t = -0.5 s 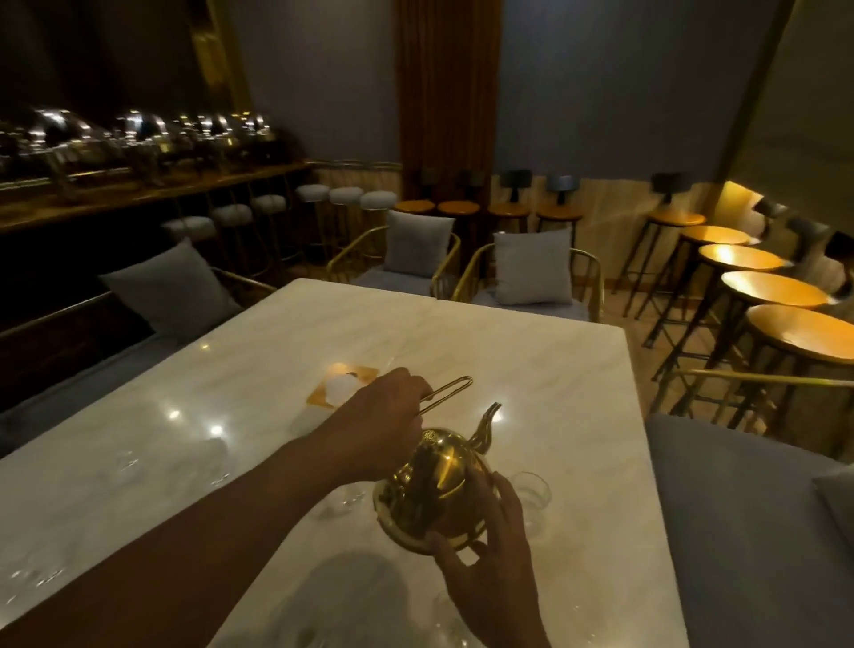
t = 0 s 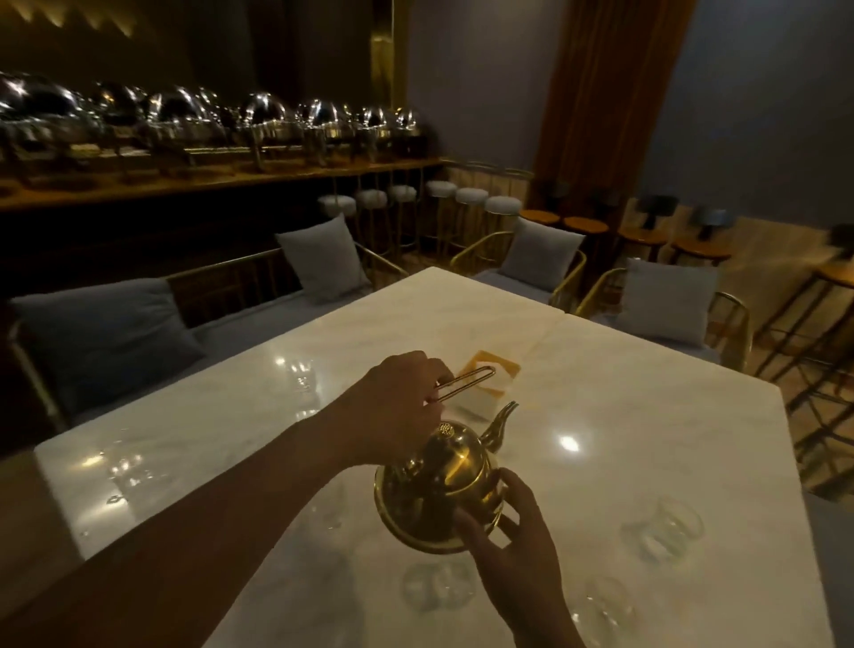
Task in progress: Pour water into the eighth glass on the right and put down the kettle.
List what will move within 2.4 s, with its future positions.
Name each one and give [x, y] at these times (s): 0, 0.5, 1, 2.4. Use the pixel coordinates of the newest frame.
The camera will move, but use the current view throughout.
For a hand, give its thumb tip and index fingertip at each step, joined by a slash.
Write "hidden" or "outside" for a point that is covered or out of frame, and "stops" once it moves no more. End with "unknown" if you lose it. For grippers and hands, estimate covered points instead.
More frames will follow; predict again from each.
gold metal kettle: [439, 484] [127, 477] [91, 391] [180, 376]
left hand: [446, 396]/[453, 372] [149, 391]/[173, 364] [93, 335]/[106, 322] [182, 351]/[190, 344]
right hand: [450, 514]/[494, 465] [157, 493]/[215, 452] [117, 409]/[150, 382] [185, 391]/[208, 378]

